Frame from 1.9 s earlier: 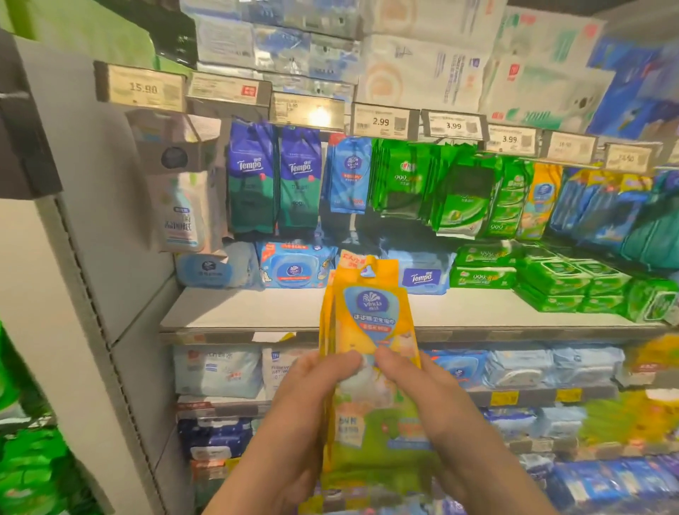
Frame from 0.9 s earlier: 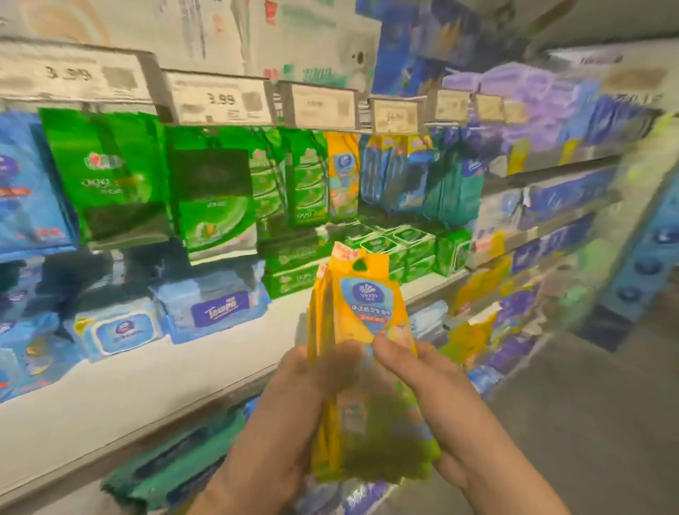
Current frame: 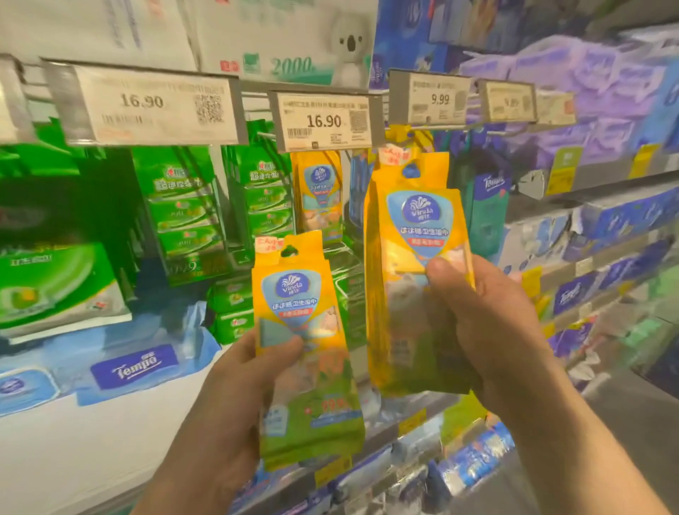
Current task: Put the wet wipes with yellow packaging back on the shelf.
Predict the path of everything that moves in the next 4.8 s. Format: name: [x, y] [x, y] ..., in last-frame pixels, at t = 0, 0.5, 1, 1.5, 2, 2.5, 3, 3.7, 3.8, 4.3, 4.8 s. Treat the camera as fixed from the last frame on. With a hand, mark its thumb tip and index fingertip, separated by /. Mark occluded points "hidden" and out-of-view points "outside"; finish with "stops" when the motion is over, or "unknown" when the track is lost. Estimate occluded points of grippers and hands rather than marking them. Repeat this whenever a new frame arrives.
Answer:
yellow Vinda wet wipes pack: [422, 276] [388, 228] [384, 212] [349, 204] [336, 200] [339, 182] [339, 182] [339, 182] [339, 182] [339, 182] hidden
yellow Vinda wet wipes pack: [306, 350] [296, 297] [310, 276] [324, 277] [314, 274] [326, 266] [408, 241] [413, 219] [409, 221] [376, 207] [342, 205]
left hand: [306, 344]/[317, 323] [301, 305]/[310, 286] [302, 273]/[314, 260] [317, 278]/[309, 265] [322, 276]/[300, 265] [312, 263]/[311, 254] [418, 256]/[369, 235] [404, 222]/[392, 206] [402, 230]/[385, 210] [362, 257]/[354, 251] [332, 235]/[321, 237]
right hand: [432, 260]/[420, 270] [404, 232]/[400, 229] [391, 225]/[379, 246] [352, 203]/[350, 218] [337, 205]/[335, 217] [357, 242]/[352, 242] [421, 273]/[398, 251] [431, 236]/[401, 228] [417, 238]/[401, 229] [382, 240]/[371, 246] [347, 230]/[347, 243]

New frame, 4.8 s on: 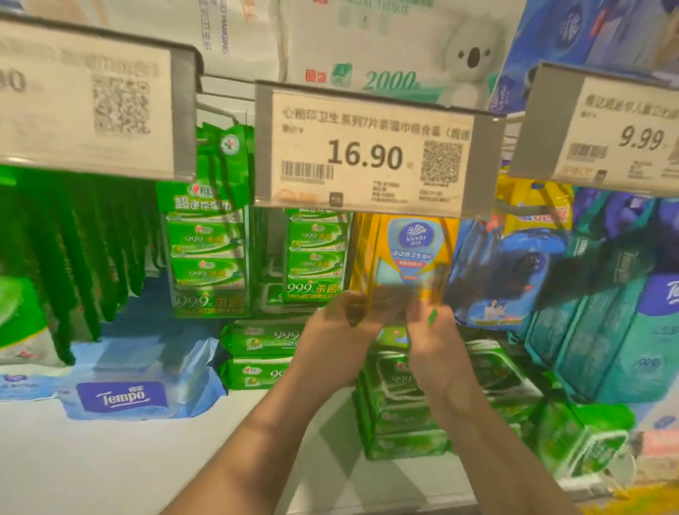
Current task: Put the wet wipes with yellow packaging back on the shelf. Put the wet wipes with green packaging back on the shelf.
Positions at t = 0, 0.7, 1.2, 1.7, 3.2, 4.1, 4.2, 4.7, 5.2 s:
left hand: [386, 302]/[373, 298] [339, 406]/[333, 340] outside/[313, 453] unknown
right hand: [409, 298]/[406, 314] [423, 397]/[434, 378] outside outside unknown

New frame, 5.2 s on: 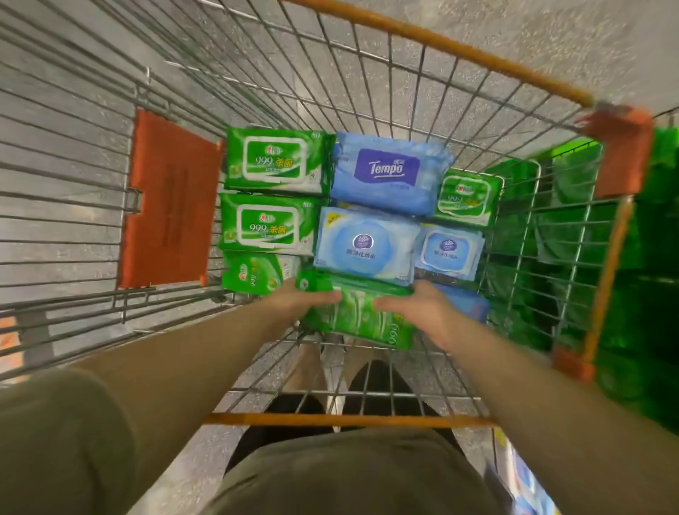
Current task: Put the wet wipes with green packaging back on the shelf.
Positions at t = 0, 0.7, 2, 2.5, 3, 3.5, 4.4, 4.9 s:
right hand: [368, 306]/[385, 299] [360, 298]/[369, 287] unknown

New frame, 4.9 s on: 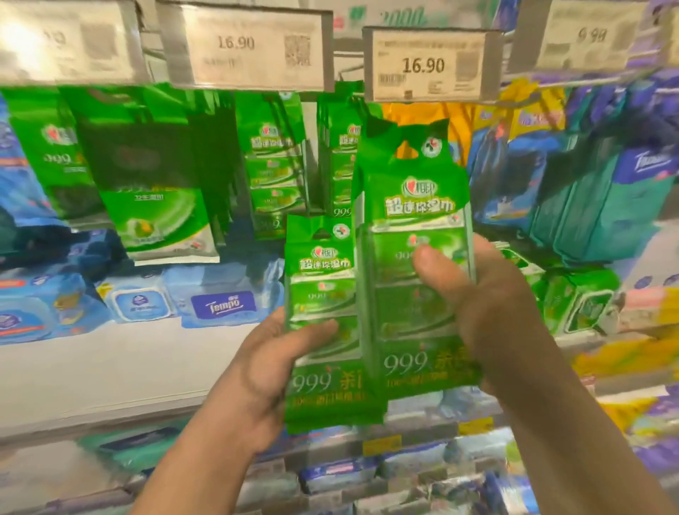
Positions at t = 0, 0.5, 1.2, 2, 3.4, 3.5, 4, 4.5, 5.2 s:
green mini wet wipes multipack: [419, 265] [410, 204] [389, 189] [360, 167] hidden hidden hidden hidden hidden
green mini wet wipes multipack: [329, 324] [310, 294] [302, 281] [310, 284] [421, 215] [425, 210] [414, 209] [400, 198] [371, 175]
left hand: [341, 336]/[349, 309] [322, 309]/[329, 284] [321, 301]/[317, 271] [322, 296]/[313, 268] [409, 251]/[401, 211] [410, 247]/[404, 204] [406, 230]/[407, 202] [382, 267]/[374, 242] [363, 222]/[359, 222]
right hand: [404, 252]/[404, 244] [412, 187]/[405, 192] [395, 200]/[387, 218] [369, 173]/[383, 193] [442, 238]/[418, 223] [452, 229]/[424, 213] [436, 219]/[405, 218] [416, 240]/[392, 247] [376, 214]/[375, 241]

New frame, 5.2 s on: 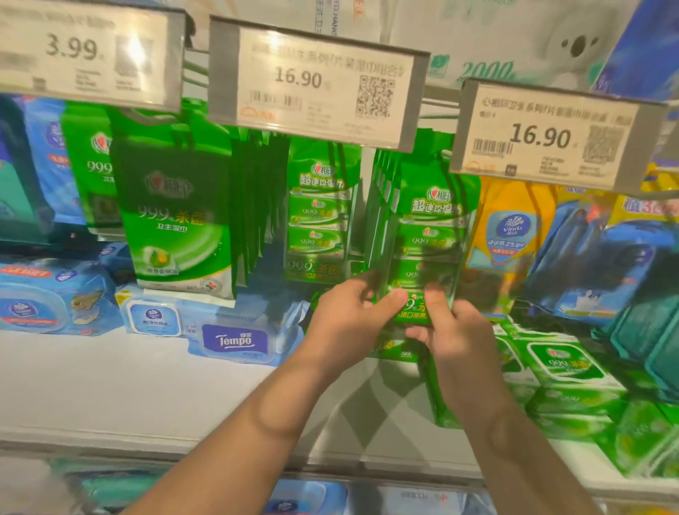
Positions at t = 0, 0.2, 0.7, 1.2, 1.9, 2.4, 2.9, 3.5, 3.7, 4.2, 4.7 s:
left hand: [407, 288]/[401, 284] [401, 290]/[396, 289] [359, 371]/[341, 331] [334, 497]/[310, 400] outside unknown
right hand: [423, 280]/[416, 309] [421, 288]/[415, 304] [404, 357]/[395, 355] [388, 499]/[420, 466] outside unknown

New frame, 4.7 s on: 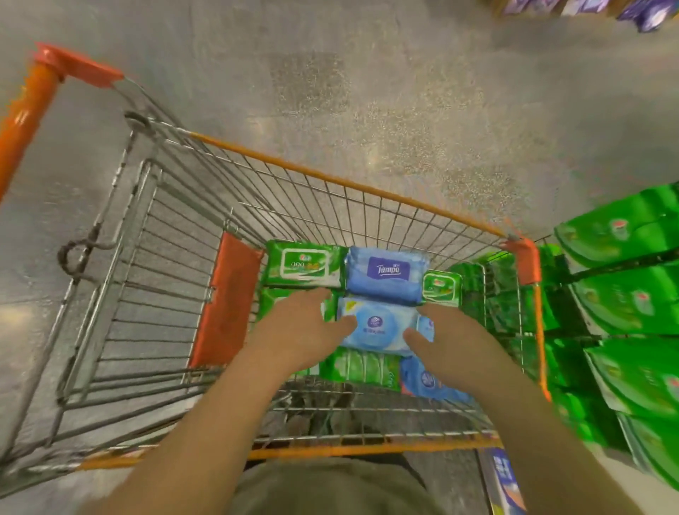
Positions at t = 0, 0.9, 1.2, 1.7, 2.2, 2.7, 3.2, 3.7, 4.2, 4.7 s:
green mini wet wipes multipack: [361, 367] [354, 369] [355, 369] [351, 370] [350, 367] [351, 365] [349, 363] [355, 331] [422, 272] [636, 452]
left hand: [355, 317]/[329, 288] [351, 365]/[354, 367] [361, 350]/[377, 350] [355, 346]/[370, 347] [356, 352]/[367, 347] [357, 346]/[372, 345] [353, 340]/[367, 343] [372, 310]/[373, 306] [454, 280]/[434, 259] outside
right hand: [403, 328]/[416, 306] [373, 376]/[370, 360] [367, 392]/[366, 350] [366, 379]/[362, 346] [370, 373]/[362, 343] [369, 376]/[364, 344] [365, 357]/[363, 338] [374, 350]/[365, 301] [430, 299]/[433, 265] outside/[668, 476]

